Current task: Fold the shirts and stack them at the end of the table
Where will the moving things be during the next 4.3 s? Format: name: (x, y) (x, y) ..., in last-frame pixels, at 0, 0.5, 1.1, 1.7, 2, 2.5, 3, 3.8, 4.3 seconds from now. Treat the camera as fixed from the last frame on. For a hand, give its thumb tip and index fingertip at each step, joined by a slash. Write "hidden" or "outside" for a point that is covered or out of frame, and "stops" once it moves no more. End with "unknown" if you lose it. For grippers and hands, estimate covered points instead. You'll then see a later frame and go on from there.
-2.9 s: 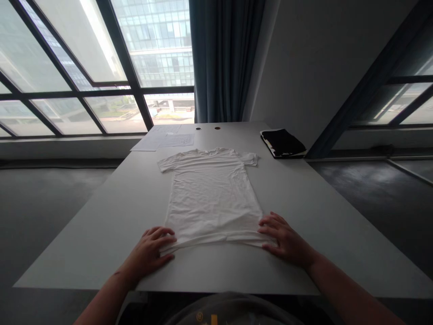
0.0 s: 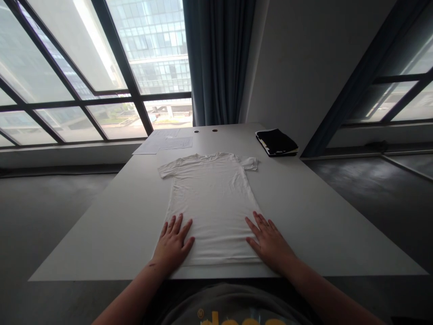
left hand: (191, 238)/(191, 221) (188, 238)/(187, 221) (208, 209)/(207, 198) (244, 175)/(243, 170) (245, 177)/(245, 171) unknown
right hand: (248, 237)/(245, 219) (262, 234)/(258, 217) (258, 193)/(257, 185) (252, 164)/(255, 161) (257, 164)/(259, 164) (257, 160)/(259, 156) (246, 163)/(246, 153) (244, 166)/(244, 166) (244, 169)/(244, 165)

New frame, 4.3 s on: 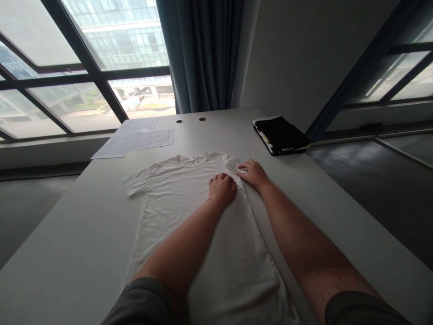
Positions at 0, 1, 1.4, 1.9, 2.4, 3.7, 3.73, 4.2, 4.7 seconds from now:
left hand: (234, 183)/(233, 183) (233, 185)/(233, 182) (233, 185)/(233, 182) (233, 171)/(232, 167) (226, 162)/(227, 158) (232, 183)/(230, 178) (232, 184)/(230, 179) (233, 170)/(231, 174) (234, 168)/(231, 159)
right hand: (239, 173)/(239, 168) (238, 169)/(237, 169) (236, 171)/(236, 169) (245, 178)/(246, 173) (245, 170)/(241, 168) (238, 177)/(236, 177) stops

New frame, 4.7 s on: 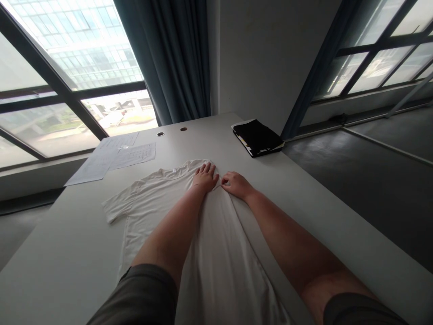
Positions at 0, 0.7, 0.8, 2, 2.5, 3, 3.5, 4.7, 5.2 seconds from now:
left hand: (218, 175)/(215, 166) (198, 187)/(192, 178) (179, 201)/(175, 191) (119, 216)/(115, 209) (115, 209)/(114, 202) unknown
right hand: (223, 185)/(222, 186) (217, 194)/(211, 184) (217, 193)/(212, 184) (185, 172)/(189, 162) (174, 174)/(178, 164) (141, 192)/(143, 181) (195, 196)/(190, 185) (223, 202)/(219, 199) (149, 230)/(143, 218)

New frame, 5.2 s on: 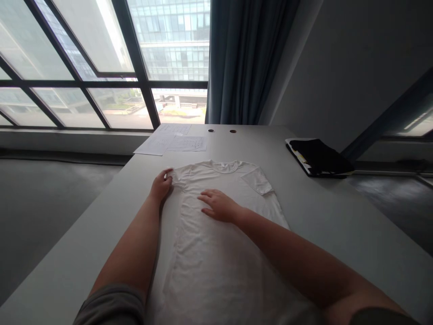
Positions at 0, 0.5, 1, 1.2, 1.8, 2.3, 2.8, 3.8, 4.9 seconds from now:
left hand: (171, 178)/(172, 170) (174, 173)/(171, 161) (198, 188)/(207, 173) (203, 189)/(206, 175) (208, 174)/(200, 168) (206, 170)/(200, 166) (207, 169)/(202, 162) (193, 256)/(195, 234) (165, 311)/(174, 277)
right hand: (203, 209)/(198, 197) (178, 204)/(176, 193) (269, 196)/(264, 189) (288, 207)/(283, 201) (274, 198)/(269, 190) (262, 194)/(258, 183) (261, 194)/(258, 183) (277, 258)/(268, 234) (289, 266)/(278, 244)

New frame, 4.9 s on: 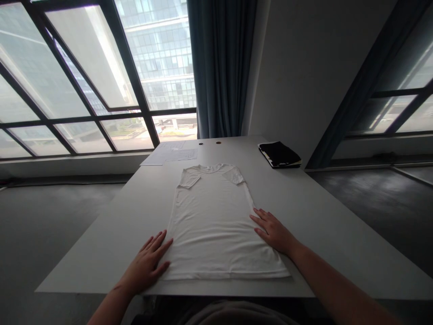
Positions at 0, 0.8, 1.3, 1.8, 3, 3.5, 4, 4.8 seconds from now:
left hand: (167, 261)/(173, 240) (164, 246)/(161, 252) (165, 249)/(165, 251) (167, 255)/(167, 254) (211, 254)/(207, 256) (209, 241)/(209, 222) (201, 237)/(202, 219) (196, 246)/(202, 227)
right hand: (256, 228)/(249, 216) (247, 212)/(243, 208) (183, 183)/(186, 184) (181, 178)/(181, 175) (208, 173)/(208, 174) (201, 173)/(202, 168) (193, 172)/(195, 166) unknown

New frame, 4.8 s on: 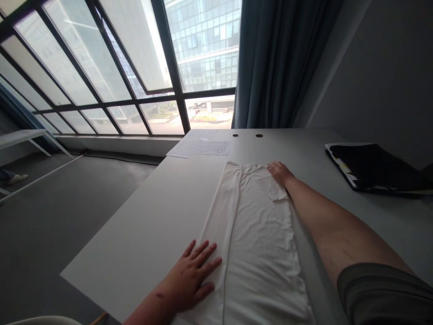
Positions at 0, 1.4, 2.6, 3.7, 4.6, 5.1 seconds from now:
white T-shirt: hidden (237, 224) (240, 213) (236, 212) (239, 221) (241, 213)
left hand: (211, 287)/(223, 261) outside (232, 301)/(233, 302) (235, 283)/(237, 275) (201, 290)/(213, 291) (218, 222)/(216, 225)

